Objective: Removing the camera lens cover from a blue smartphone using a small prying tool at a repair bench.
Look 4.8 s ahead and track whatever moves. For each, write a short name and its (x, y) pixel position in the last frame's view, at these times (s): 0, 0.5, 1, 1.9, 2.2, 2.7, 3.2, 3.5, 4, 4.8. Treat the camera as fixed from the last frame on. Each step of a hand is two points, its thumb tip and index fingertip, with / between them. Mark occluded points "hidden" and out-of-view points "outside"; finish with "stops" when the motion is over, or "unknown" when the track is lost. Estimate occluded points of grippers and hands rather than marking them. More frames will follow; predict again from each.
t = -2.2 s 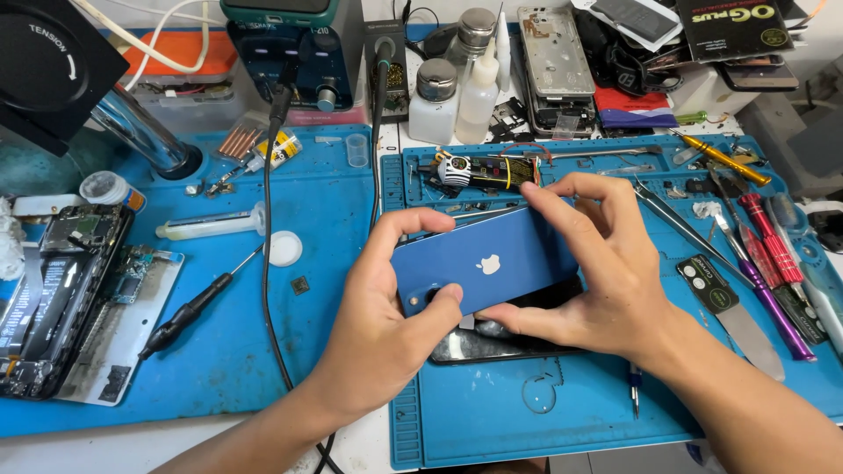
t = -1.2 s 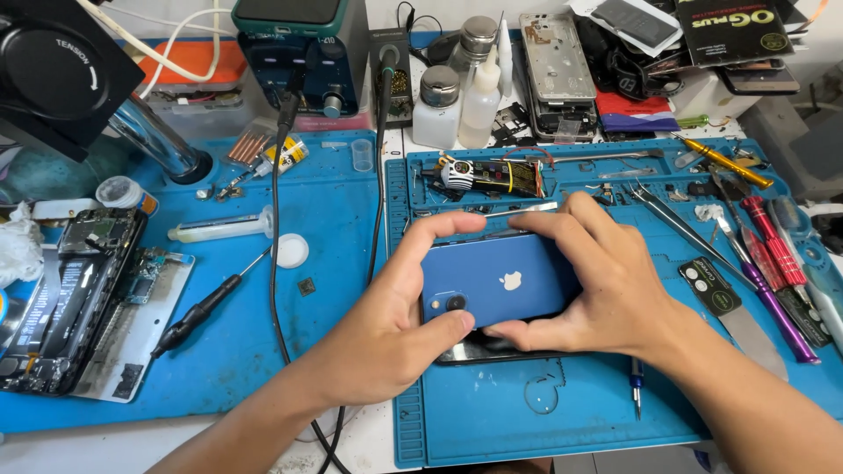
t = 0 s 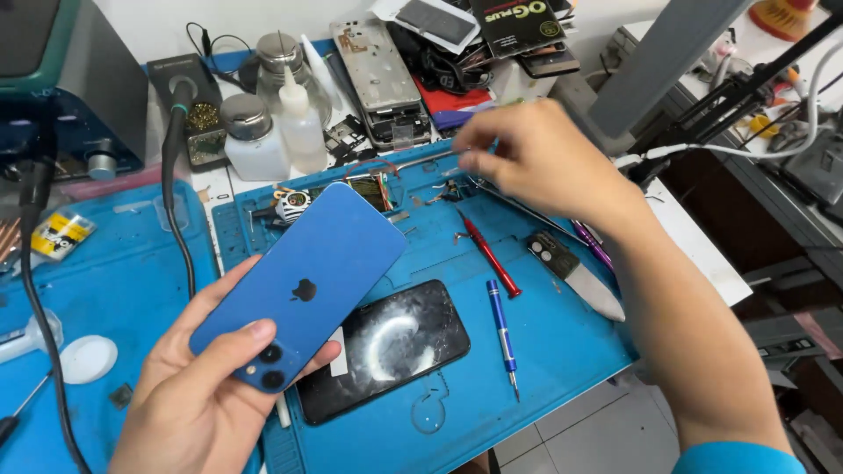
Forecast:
blue smartphone: (302, 288) (300, 313) (270, 310) (257, 340) (249, 338) (246, 337) (255, 337) (244, 336) (257, 337) (269, 331)
metal tweezers (prying tool): (527, 212) (526, 207) (485, 250) (358, 381) (359, 387) (359, 389) (340, 390) (340, 389) (338, 391) (330, 388)
left hand: (268, 318)/(260, 259) (301, 354)/(303, 285) (258, 363)/(263, 261) (259, 406)/(209, 297) (255, 408)/(210, 294) (252, 404)/(209, 291) (270, 403)/(214, 289) (259, 402)/(200, 285) (276, 400)/(223, 284) (278, 399)/(228, 282)
right hand: (463, 162)/(456, 155) (502, 181)/(495, 184) (523, 176)/(508, 158) (342, 399)/(317, 362) (338, 410)/(312, 374) (340, 409)/(306, 374) (334, 402)/(296, 370) (336, 399)/(300, 370) (335, 399)/(295, 372) (331, 391)/(291, 369)

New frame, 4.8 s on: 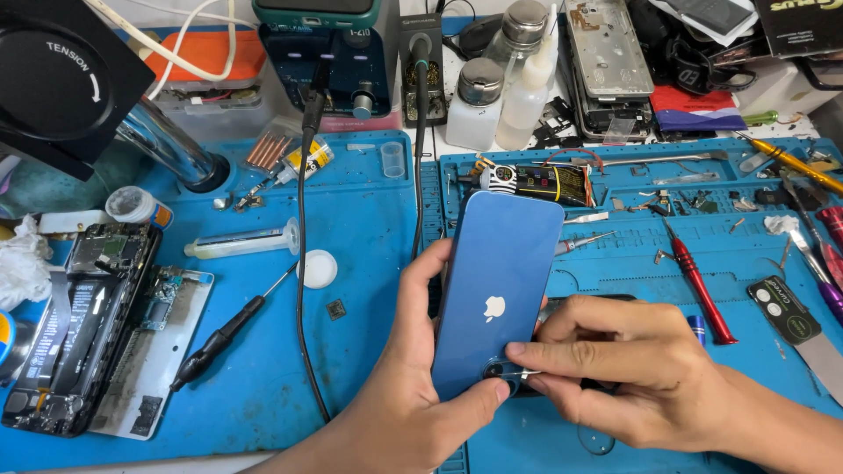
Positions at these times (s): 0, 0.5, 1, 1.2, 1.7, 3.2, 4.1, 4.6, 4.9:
left hand: (504, 372)/(458, 239) (506, 371)/(453, 236) (504, 376)/(458, 239) (506, 377)/(460, 238) (508, 383)/(460, 240) (511, 385)/(470, 243) stops
right hand: (536, 380)/(510, 344) (534, 378)/(509, 343) (540, 375)/(515, 343) (543, 374)/(517, 343) (538, 376)/(517, 350) (544, 372)/(517, 355) (548, 377)/(519, 360) (543, 374)/(517, 357) (536, 373)/(512, 355)

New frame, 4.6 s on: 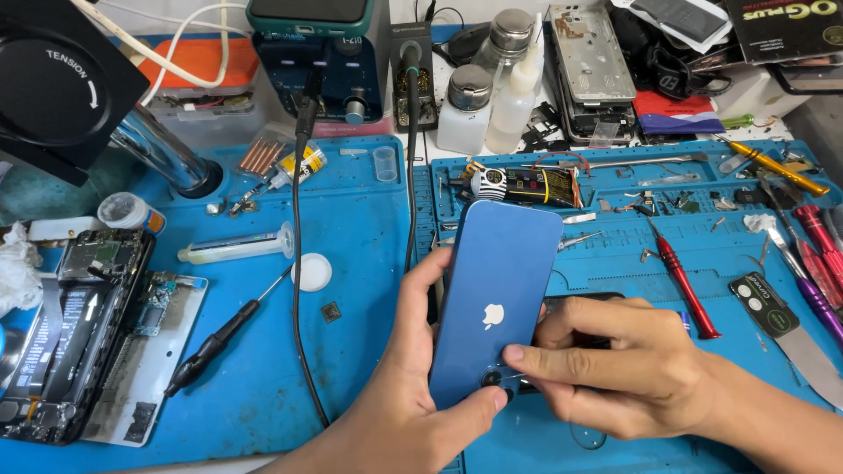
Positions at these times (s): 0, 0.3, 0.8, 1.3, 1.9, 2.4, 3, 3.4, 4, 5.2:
blue smartphone: (495, 308) (494, 306) (493, 306) (492, 306) (492, 307) (497, 311) (487, 298) (484, 300) (473, 295) (476, 296)
metal tweezers (prying tool): (523, 375) (514, 376) (523, 376) (517, 374) (509, 375) (581, 302) (640, 301) (614, 287) (532, 378) (531, 366)
left hand: (503, 381)/(465, 245) (504, 377)/(463, 245) (504, 385)/(463, 244) (502, 377)/(456, 243) (501, 381)/(462, 249) (508, 387)/(455, 249) (492, 351)/(449, 252) (506, 359)/(442, 238) (473, 344)/(436, 237) (476, 347)/(440, 235)
right hand: (534, 369)/(509, 352) (527, 368)/(504, 350) (537, 362)/(513, 351) (534, 361)/(507, 347) (532, 369)/(501, 351) (589, 314)/(559, 282) (633, 271)/(612, 225) (612, 267)/(594, 240) (550, 381)/(520, 363) (547, 367)/(514, 347)

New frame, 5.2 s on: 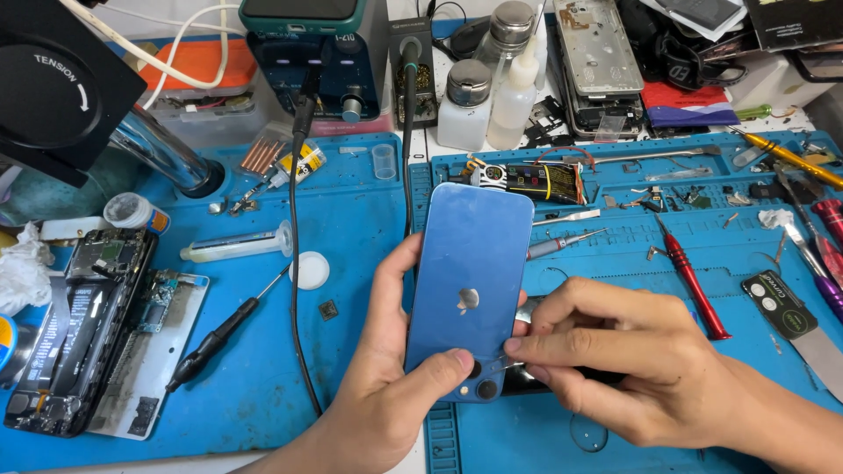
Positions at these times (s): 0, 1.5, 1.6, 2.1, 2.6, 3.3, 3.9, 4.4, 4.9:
blue smartphone: (469, 295) (469, 296) (469, 295) (468, 295) (467, 295) (460, 293) (474, 312) (487, 323) (488, 322)
metal tweezers (prying tool): (524, 367) (530, 374) (530, 374) (530, 372) (529, 370) (559, 350) (554, 349) (550, 355) (541, 359)
left hand: (466, 347)/(433, 234) (470, 345)/(435, 232) (470, 345)/(435, 232) (469, 347)/(434, 232) (467, 345)/(432, 232) (468, 342)/(420, 230) (478, 333)/(438, 222) (484, 339)/(499, 265) (509, 361)/(514, 363)
right hand: (540, 368)/(506, 347) (546, 370)/(518, 355) (543, 371)/(516, 352) (545, 370)/(516, 352) (545, 372)/(515, 354) (573, 353)/(545, 334) (547, 359)/(528, 340) (550, 364)/(540, 355) (547, 369)/(535, 357)

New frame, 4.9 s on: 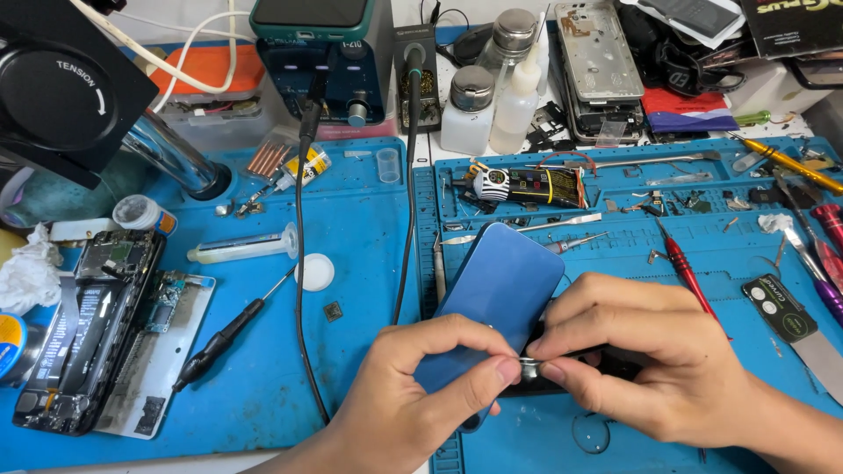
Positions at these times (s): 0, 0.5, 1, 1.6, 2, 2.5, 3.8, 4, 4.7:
blue smartphone: (490, 324) (477, 313) (479, 312) (477, 311) (478, 313) (479, 314) (476, 312) (475, 314) (488, 324)
metal tweezers (prying tool): (543, 359) (550, 355) (520, 382) (504, 380) (501, 382) (488, 386) hidden hidden hidden
left hand: (511, 362)/(516, 364) (496, 344)/(502, 354) (447, 308)/(460, 350) (452, 316)/(464, 357) (457, 319)/(468, 357) (449, 317)/(442, 227) (452, 306)/(482, 257) (449, 308)/(483, 258) (464, 319)/(498, 271)
right hand: (548, 370)/(536, 358) (559, 365)/(551, 349) (530, 385)/(511, 371) (520, 379)/(502, 369) (518, 384)/(503, 373) (519, 397)/(496, 383) (526, 401)/(482, 376) (522, 400)/(478, 372) (522, 405)/(479, 383)

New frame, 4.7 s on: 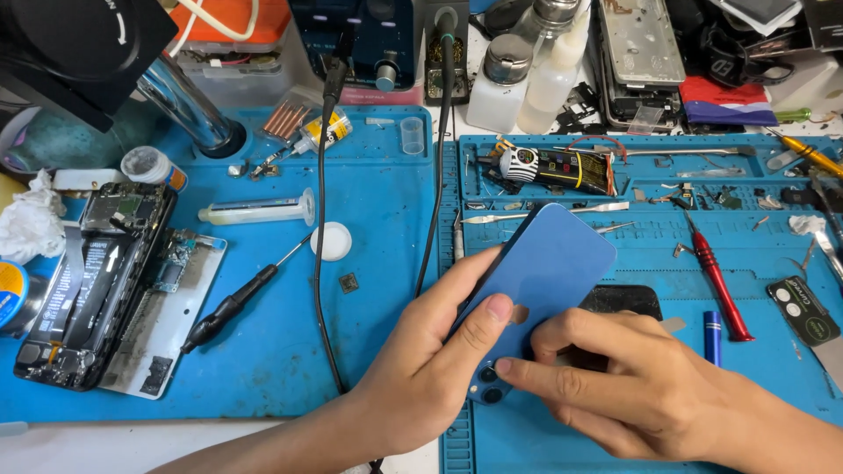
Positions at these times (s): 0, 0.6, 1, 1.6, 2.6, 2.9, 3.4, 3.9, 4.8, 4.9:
blue smartphone: (524, 305) (531, 309) (526, 309) (513, 288) (720, 261) (675, 260) (598, 257) (505, 277) (508, 300) (511, 320)
metal tweezers (prying tool): hidden hidden hidden (788, 171) hidden hidden hidden hidden hidden (836, 231)
left hand: (505, 298)/(534, 252) (511, 300)/(540, 263) (508, 302)/(539, 266) (504, 337)/(482, 227) outside/(695, 95) outside/(655, 108) outside/(620, 97) (501, 322)/(481, 223) (473, 349)/(518, 227) (469, 372)/(534, 255)
right hand: (551, 391)/(506, 366) (563, 393)/(512, 368) (552, 385)/(506, 366) (788, 177)/(778, 153) (812, 175)/(791, 187) (801, 173)/(783, 189) (783, 173)/(772, 195) (779, 154)/(774, 182) (689, 149)/(727, 73) (621, 269)/(628, 147)

